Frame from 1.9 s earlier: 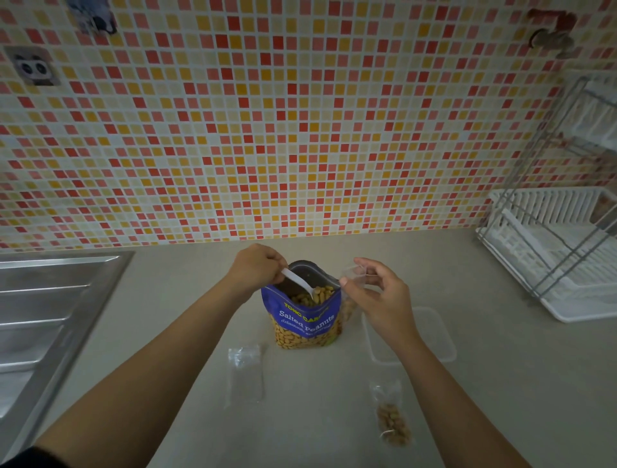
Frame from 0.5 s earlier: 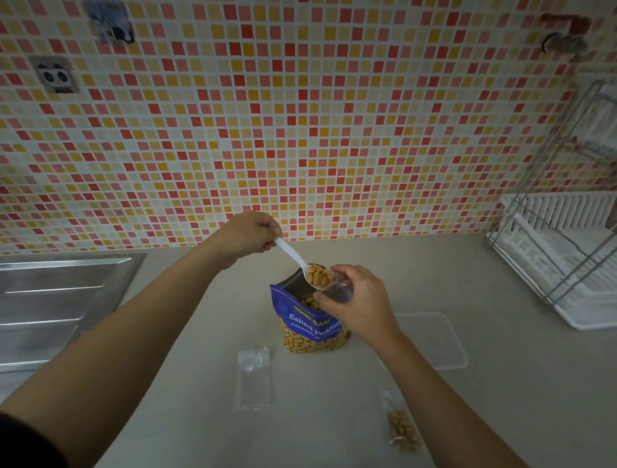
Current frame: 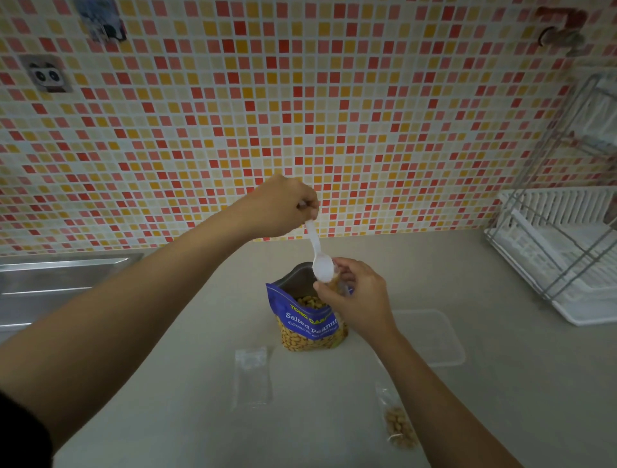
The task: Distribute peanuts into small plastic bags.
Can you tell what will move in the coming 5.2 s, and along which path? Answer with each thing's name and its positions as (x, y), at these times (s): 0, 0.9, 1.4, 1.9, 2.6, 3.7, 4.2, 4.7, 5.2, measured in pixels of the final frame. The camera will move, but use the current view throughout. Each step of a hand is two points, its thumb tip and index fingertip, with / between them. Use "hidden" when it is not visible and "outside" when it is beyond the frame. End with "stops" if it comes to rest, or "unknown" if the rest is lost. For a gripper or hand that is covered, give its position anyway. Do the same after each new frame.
white plastic spoon: (317, 249) (276, 282) stops
small clear zip bag: (339, 287) (354, 277) (356, 317) (362, 413) hidden (365, 424) stops
small clear zip bag: hidden hidden hidden hidden hidden (254, 374) (254, 374) (234, 374) (258, 379)
left hand: (316, 203)/(317, 210) (342, 301)/(335, 274) (359, 346)/(361, 346) (362, 430)/(359, 435) (268, 396)/(264, 400) (240, 386)/(239, 388) (239, 373)/(233, 380) (225, 372)/(228, 372) (260, 400)/(252, 400)
right hand: (318, 283)/(331, 260) (357, 249)/(367, 245) (367, 303)/(374, 301) (373, 393)/(372, 393) (343, 381)/(341, 383) (281, 428)/(296, 397) (281, 427)/(296, 391) (279, 426)/(293, 392) (271, 381)/(282, 365)

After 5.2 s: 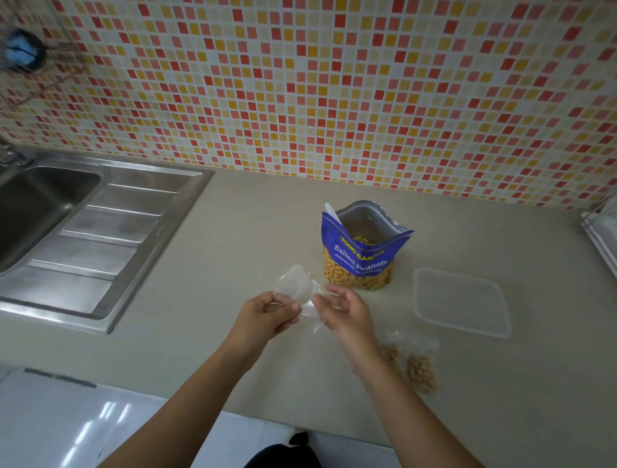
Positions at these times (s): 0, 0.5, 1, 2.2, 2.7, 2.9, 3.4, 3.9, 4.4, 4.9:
white plastic spoon: (333, 213) (333, 213) (333, 213) (333, 213) (333, 213) (333, 213) (359, 227) (361, 228) (364, 228) (356, 222)
small clear zip bag: (300, 292) (324, 300) (344, 315) (352, 299) (355, 302) (374, 301) (407, 247) (404, 238) (412, 242) (417, 240)
left hand: (299, 309)/(293, 307) (312, 306)/(310, 299) (323, 312)/(331, 311) (335, 304)/(343, 305) (342, 297)/(347, 298) (333, 245)/(333, 244) (359, 209)/(357, 210) (366, 218)/(362, 220) (352, 203)/(361, 210) (320, 199)/(331, 203)
right hand: (311, 297)/(323, 287) (343, 310)/(357, 281) (358, 312)/(368, 282) (336, 330)/(350, 276) (345, 320)/(354, 284) (361, 309)/(374, 276) (388, 248)/(404, 230) (390, 235)/(407, 218) (396, 236)/(410, 221) (401, 240)/(419, 223)

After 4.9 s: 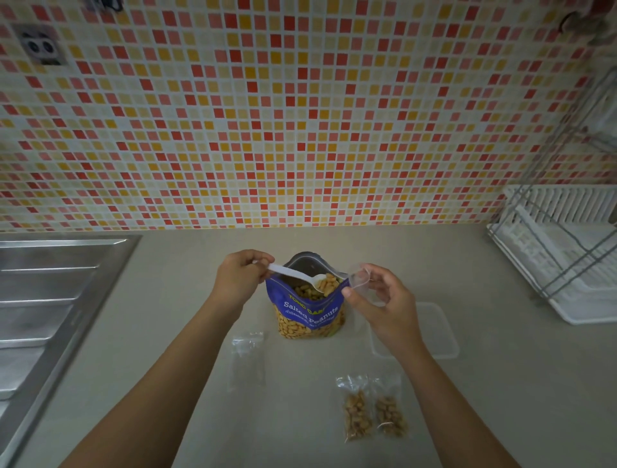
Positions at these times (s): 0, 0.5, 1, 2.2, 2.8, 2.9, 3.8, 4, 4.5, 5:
white plastic spoon: (300, 275) (269, 267) (286, 253) (314, 287) (310, 281) (307, 280) (279, 273) (275, 268) (288, 250) (327, 244)
small clear zip bag: (360, 287) (333, 285) (328, 284) (352, 293) (351, 293) (351, 293) (350, 287) (341, 288) (335, 283) (340, 283)
left hand: (259, 258)/(271, 261) (225, 254)/(238, 253) (252, 220)/(264, 225) (301, 263)/(309, 267) (286, 259)/(299, 264) (282, 259)/(296, 264) (235, 260)/(250, 261) (230, 256)/(246, 254) (249, 229)/(262, 230) (315, 188)/(326, 200)
right hand: (344, 292)/(358, 269) (314, 296)/(332, 267) (305, 290)/(323, 267) (339, 279)/(351, 268) (339, 279)/(352, 266) (340, 280)/(352, 267) (328, 291)/(348, 265) (320, 293)/(341, 266) (316, 289)/(336, 263) (317, 280)/(336, 259)

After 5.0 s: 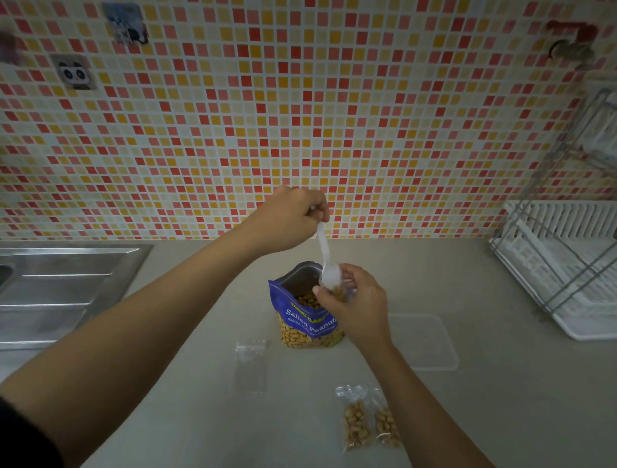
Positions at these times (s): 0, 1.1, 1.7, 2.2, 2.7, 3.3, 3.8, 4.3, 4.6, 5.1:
white plastic spoon: (326, 252) (282, 283) stops
small clear zip bag: (339, 290) (346, 302) (318, 402) (324, 417) stops
small clear zip bag: hidden hidden hidden hidden (250, 367) (250, 367) (241, 370) (247, 376) (249, 375) (305, 366)
left hand: (315, 200)/(326, 211) (331, 331)/(329, 314) (319, 413)/(312, 420) (321, 419)/(306, 422) (233, 375)/(218, 378) (230, 380)/(235, 380) (227, 369)/(222, 362) (234, 389)/(228, 366) (237, 365)/(235, 350) (276, 367)/(286, 367)
right hand: (317, 288)/(336, 268) (342, 287)/(355, 271) (326, 379)/(329, 379) (336, 391)/(333, 383) (283, 411)/(286, 388) (253, 450)/(281, 422) (256, 433)/(275, 405) (256, 385)/(274, 360) (266, 384)/(277, 352) (316, 368)/(327, 336)

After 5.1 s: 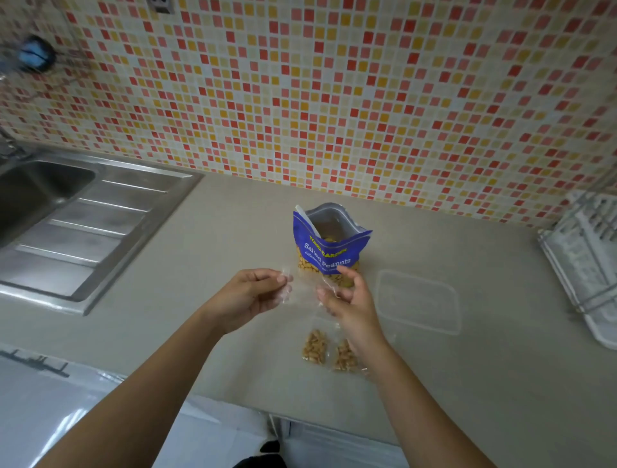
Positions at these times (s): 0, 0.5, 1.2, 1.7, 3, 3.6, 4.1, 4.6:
white plastic spoon: (305, 217) (305, 217) (305, 217) (305, 217) (320, 225) (333, 230) (322, 223) (308, 219)
small clear zip bag: (308, 288) (338, 301) (328, 251) (309, 250) (356, 244) (370, 248) (364, 245) (354, 243)
left hand: (283, 280)/(291, 281) (312, 295)/(318, 296) (298, 243)/(302, 244) (290, 239)/(294, 239) (326, 206)/(326, 204) (325, 205)/(324, 211) (297, 196)/(302, 204) (280, 193)/(288, 202)
right hand: (317, 291)/(334, 268) (348, 300)/(365, 271) (342, 263)/(358, 233) (285, 261)/(309, 220) (338, 249)/(360, 224) (350, 248)/(376, 229) (345, 244)/(370, 224) (334, 241)/(358, 221)

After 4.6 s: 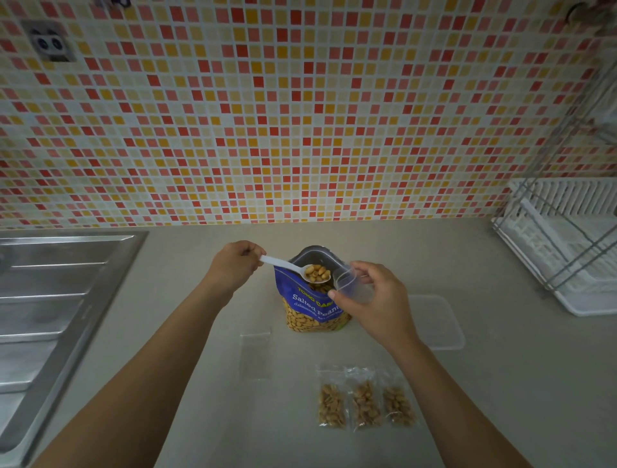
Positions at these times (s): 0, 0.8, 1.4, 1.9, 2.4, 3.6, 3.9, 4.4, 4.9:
white plastic spoon: (291, 267) (309, 243) (300, 238) (325, 278) (310, 270) (332, 235) (304, 261) (288, 267) (288, 267)
small clear zip bag: (351, 287) (347, 273) (360, 273) (357, 280) (362, 277) (347, 278) (354, 281) (329, 296) (296, 367)
left hand: (254, 247)/(265, 254) (281, 211)/(287, 220) (285, 197)/(288, 200) (315, 254)/(313, 257) (277, 250)/(287, 255) (327, 182)/(328, 188) (300, 237)/(297, 233) (314, 329)/(309, 308) (278, 380)/(282, 377)
right hand: (332, 292)/(350, 262) (323, 277)/(341, 255) (342, 264)/(358, 246) (344, 273)/(357, 257) (349, 272)/(364, 257) (328, 275)/(346, 256) (341, 269)/(359, 255) (322, 276)/(337, 270) (299, 350)/(309, 348)

